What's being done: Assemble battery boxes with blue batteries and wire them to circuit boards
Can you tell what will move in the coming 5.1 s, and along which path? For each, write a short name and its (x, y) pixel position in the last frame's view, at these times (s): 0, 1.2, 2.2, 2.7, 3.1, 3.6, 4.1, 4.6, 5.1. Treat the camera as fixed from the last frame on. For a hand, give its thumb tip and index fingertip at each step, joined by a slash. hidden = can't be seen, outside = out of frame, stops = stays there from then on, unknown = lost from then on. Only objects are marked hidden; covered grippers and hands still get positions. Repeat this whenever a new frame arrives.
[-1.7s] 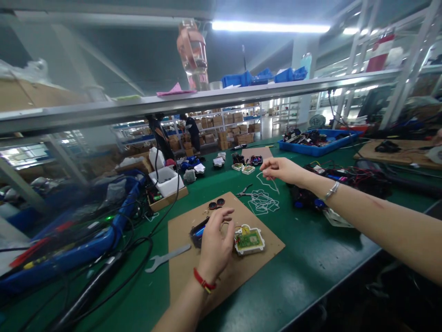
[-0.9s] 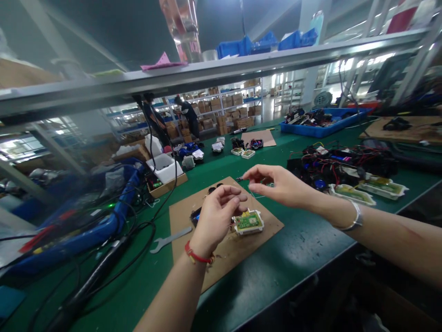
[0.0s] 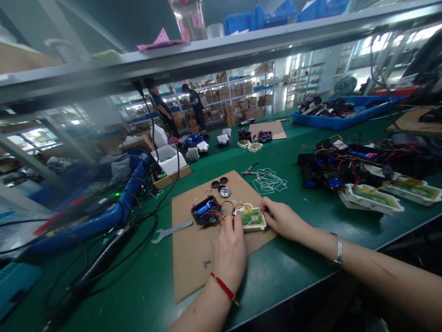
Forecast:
thin white gasket loop: (247, 209) hidden (211, 214) (206, 213) (206, 208) (205, 206) (205, 209) (206, 210) (209, 210)
green circuit board in white housing: (250, 219) (228, 226) (232, 257) stops
left hand: (237, 235)/(243, 220) (205, 227)/(206, 221) (199, 222)/(201, 218) (195, 220)/(194, 215) (195, 209)/(194, 212) (192, 211)/(191, 216) (194, 211)/(192, 217) (194, 211)/(190, 213) (201, 208)/(207, 199)
right hand: (265, 214)/(262, 214) (238, 216)/(241, 216) (225, 210)/(224, 212) (218, 208)/(220, 208) (213, 204)/(217, 199) (211, 200)/(218, 200) stops

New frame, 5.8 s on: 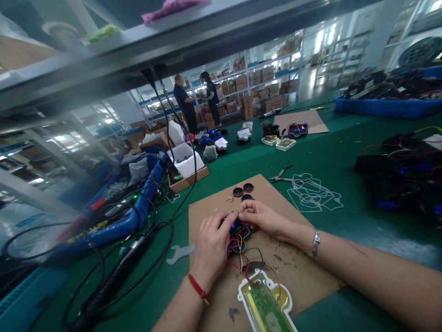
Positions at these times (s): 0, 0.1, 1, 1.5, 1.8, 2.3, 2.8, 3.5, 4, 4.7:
thin white gasket loop: (238, 233) (238, 234) (231, 233) stops
black box with blue battery: (238, 234) (237, 235) (231, 233) stops
left hand: (226, 227)/(237, 216) (227, 228)/(238, 217) (200, 236)/(216, 228) (195, 255)/(213, 233) (200, 254)/(216, 237) (196, 259)/(214, 244) (200, 260)/(216, 246) (203, 265)/(222, 251) (204, 266)/(222, 252) (199, 261)/(215, 247)

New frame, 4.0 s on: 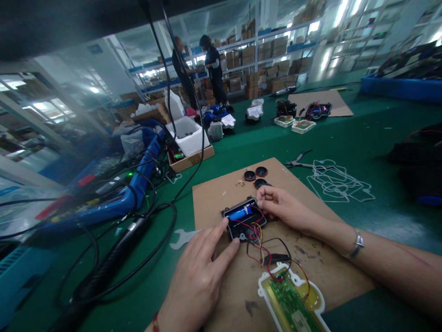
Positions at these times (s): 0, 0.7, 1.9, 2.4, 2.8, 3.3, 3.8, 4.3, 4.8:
left hand: (218, 257)/(238, 242) (211, 250)/(229, 236) (216, 253)/(234, 236) (220, 256)/(236, 241) (223, 256)/(237, 243) (228, 256)/(240, 240) (232, 255)/(243, 237) (224, 254)/(237, 240) (239, 255)/(256, 245)

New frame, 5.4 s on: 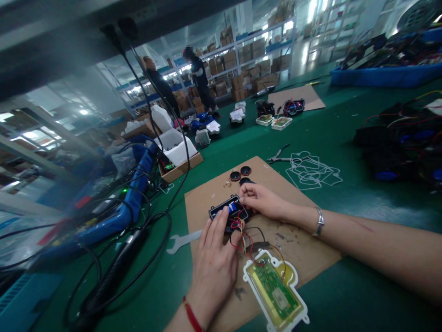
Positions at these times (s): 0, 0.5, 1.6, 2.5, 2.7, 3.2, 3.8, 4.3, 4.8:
thin white gasket loop: (230, 213) (231, 215) (225, 213) (224, 216) (224, 216) (224, 216) (214, 228) hidden hidden
black box with blue battery: (230, 213) (232, 215) (220, 215) (216, 220) (215, 220) (216, 226) (180, 273) (240, 140) (255, 107)
green circuit board in white housing: (275, 290) (275, 290) (275, 290) (275, 290) (275, 290) (275, 290) (255, 284) (268, 163) (272, 120)
left hand: (230, 244)/(243, 226) (235, 249)/(245, 235) (220, 253)/(237, 236) (200, 213)/(203, 206) (205, 212)/(211, 213) (198, 216)/(201, 207) (197, 228)/(195, 214) (206, 223)/(205, 213) (206, 222)/(206, 212)
right hand: (239, 202)/(242, 200) (239, 201)/(241, 201) (242, 214)/(245, 209) (231, 202)/(243, 209) (228, 195)/(242, 207) (238, 192)/(247, 205) (232, 236)/(242, 242) unknown

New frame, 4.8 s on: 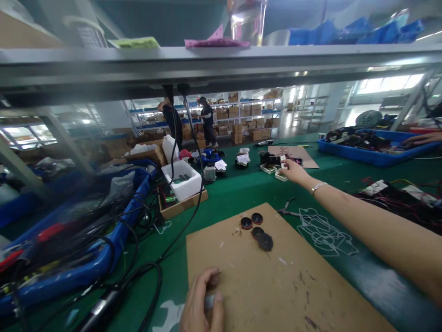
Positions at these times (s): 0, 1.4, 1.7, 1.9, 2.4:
black box with blue battery: (271, 161) (279, 166) stops
green circuit board in white housing: (282, 173) (290, 178) stops
black battery box with wires: hidden (376, 205) (390, 199) (419, 190) (432, 221)
left hand: (216, 290)/(214, 272) (221, 303)/(219, 287) (222, 308)/(222, 290) (223, 310)/(224, 292) (223, 324)/(228, 305)
right hand: (278, 169)/(278, 165) (377, 178)/(377, 175) (411, 152)/(407, 149) outside/(436, 121) outside

